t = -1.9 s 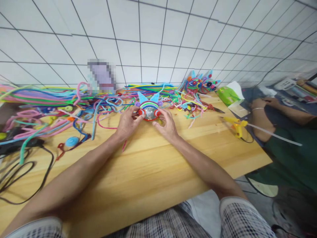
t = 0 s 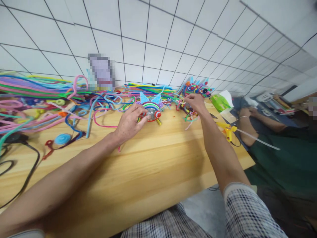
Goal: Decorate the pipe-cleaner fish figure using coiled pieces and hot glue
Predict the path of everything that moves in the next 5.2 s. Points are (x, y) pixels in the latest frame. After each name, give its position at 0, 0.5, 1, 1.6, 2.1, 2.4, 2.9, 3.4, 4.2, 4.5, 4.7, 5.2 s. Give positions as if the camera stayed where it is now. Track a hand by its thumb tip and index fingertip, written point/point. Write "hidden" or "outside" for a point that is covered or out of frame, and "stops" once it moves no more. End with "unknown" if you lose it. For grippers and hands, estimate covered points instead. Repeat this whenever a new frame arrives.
yellow coiled piece: hidden (189, 98) (195, 98) (174, 144) (164, 147) (169, 140) (171, 137) (170, 136) (171, 141) stops
dark purple tassel: (182, 106) hidden hidden (153, 149) (151, 146) (151, 147) (151, 142) (154, 136) (155, 139) stops
left hand: (148, 116)/(148, 114) (149, 117)/(150, 117) (151, 118)/(152, 119) (166, 138)/(162, 140) (162, 136)/(161, 139) (164, 137)/(163, 139) (163, 134)/(161, 135) (164, 139)/(163, 140) (163, 140)/(163, 143) (161, 140)/(160, 144) (160, 141)/(160, 144) (162, 140)/(161, 144)
right hand: (185, 100)/(184, 101) (190, 93)/(192, 95) (193, 92)/(196, 93) (167, 137)/(166, 132) (178, 143)/(165, 140) (164, 148)/(164, 138) (167, 140)/(170, 133) (167, 139)/(167, 134) (169, 140)/(165, 138) stops

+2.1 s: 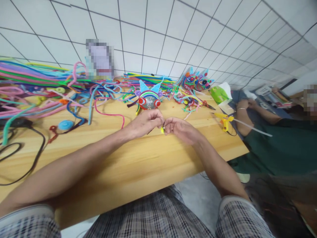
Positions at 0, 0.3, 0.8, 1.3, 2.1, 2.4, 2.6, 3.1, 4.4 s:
yellow coiled piece: (162, 130) (167, 125) (169, 122) (169, 122) (169, 127) (168, 127) (167, 127) (167, 127) (183, 110)
dark purple tassel: (150, 131) (151, 131) (150, 127) (153, 122) (155, 125) (155, 127) (155, 127) (154, 127) (146, 132)
right hand: (176, 126)/(164, 125) (163, 132)/(163, 124) (165, 125)/(168, 119) (166, 125)/(165, 121) (168, 127)/(164, 124) (169, 125)/(164, 126) (169, 124)/(164, 127) (168, 124)/(163, 126) (181, 110)/(180, 110)

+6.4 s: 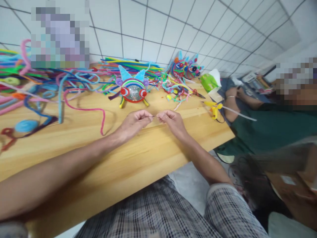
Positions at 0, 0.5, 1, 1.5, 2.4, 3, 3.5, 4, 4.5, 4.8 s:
dark purple tassel: (150, 118) (137, 135) (138, 133) (138, 129) (138, 131) stops
yellow hot glue gun: (214, 106) (214, 106) (220, 100) (179, 104) (173, 111) (171, 113) stops
left hand: (153, 118)/(152, 121) (151, 119)/(152, 120) (150, 117)/(148, 117) (150, 115)/(147, 115) (148, 116)/(147, 117) stops
right hand: (161, 113)/(161, 118) (214, 111)/(217, 109) (214, 106)/(217, 102) (172, 108)/(178, 112) (172, 116)/(172, 111) (171, 116)/(170, 111) (172, 117)/(170, 114) (172, 117)/(171, 115) (172, 117)/(171, 113) (172, 117)/(171, 112)

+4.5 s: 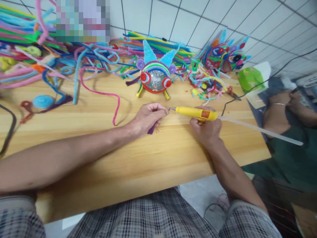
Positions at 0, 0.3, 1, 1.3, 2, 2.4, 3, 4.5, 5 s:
dark purple tassel: (152, 129) (152, 129) (152, 129) (153, 128) (157, 123) (161, 116) (160, 114) (160, 118) (162, 120)
yellow hot glue gun: (198, 115) (198, 115) (241, 97) (261, 107) (255, 112) stops
left hand: (167, 112)/(165, 114) (166, 112)/(165, 114) (167, 114)/(164, 115) (171, 115)/(166, 116) (174, 110)/(171, 113) (172, 103)/(171, 102) (172, 103)/(170, 102) (177, 107)/(169, 114) (179, 110)/(167, 117)
right hand: (194, 118)/(194, 112) (194, 118)/(195, 112) (224, 101)/(225, 105) (251, 107)/(251, 109) (219, 117)/(223, 116) (168, 103)/(172, 99) (167, 104)/(171, 99) (174, 104)/(173, 105) (172, 105)/(172, 110)

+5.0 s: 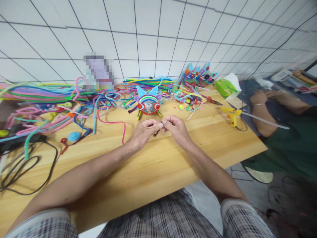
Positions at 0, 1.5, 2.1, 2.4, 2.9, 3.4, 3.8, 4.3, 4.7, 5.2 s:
pipe-cleaner fish figure with blue fins: (149, 104) (149, 104) (150, 105) (150, 105) (147, 106) (145, 107) stops
dark purple tassel: (157, 133) (166, 117) (164, 117) (165, 117) (165, 116) (158, 106) (156, 108) stops
left hand: (165, 124)/(160, 130) (149, 82)/(149, 85) (153, 91)/(152, 91) (153, 93)/(152, 91) (147, 98)/(147, 97) (140, 98)/(139, 98) stops
right hand: (161, 121)/(162, 124) (165, 107)/(168, 107) (165, 110)/(168, 108) (166, 109)/(169, 109) (168, 107)/(170, 104) (156, 98)/(159, 95) (153, 98)/(156, 96) (151, 100)/(154, 97) (151, 100)/(154, 98) (151, 100)/(151, 97)

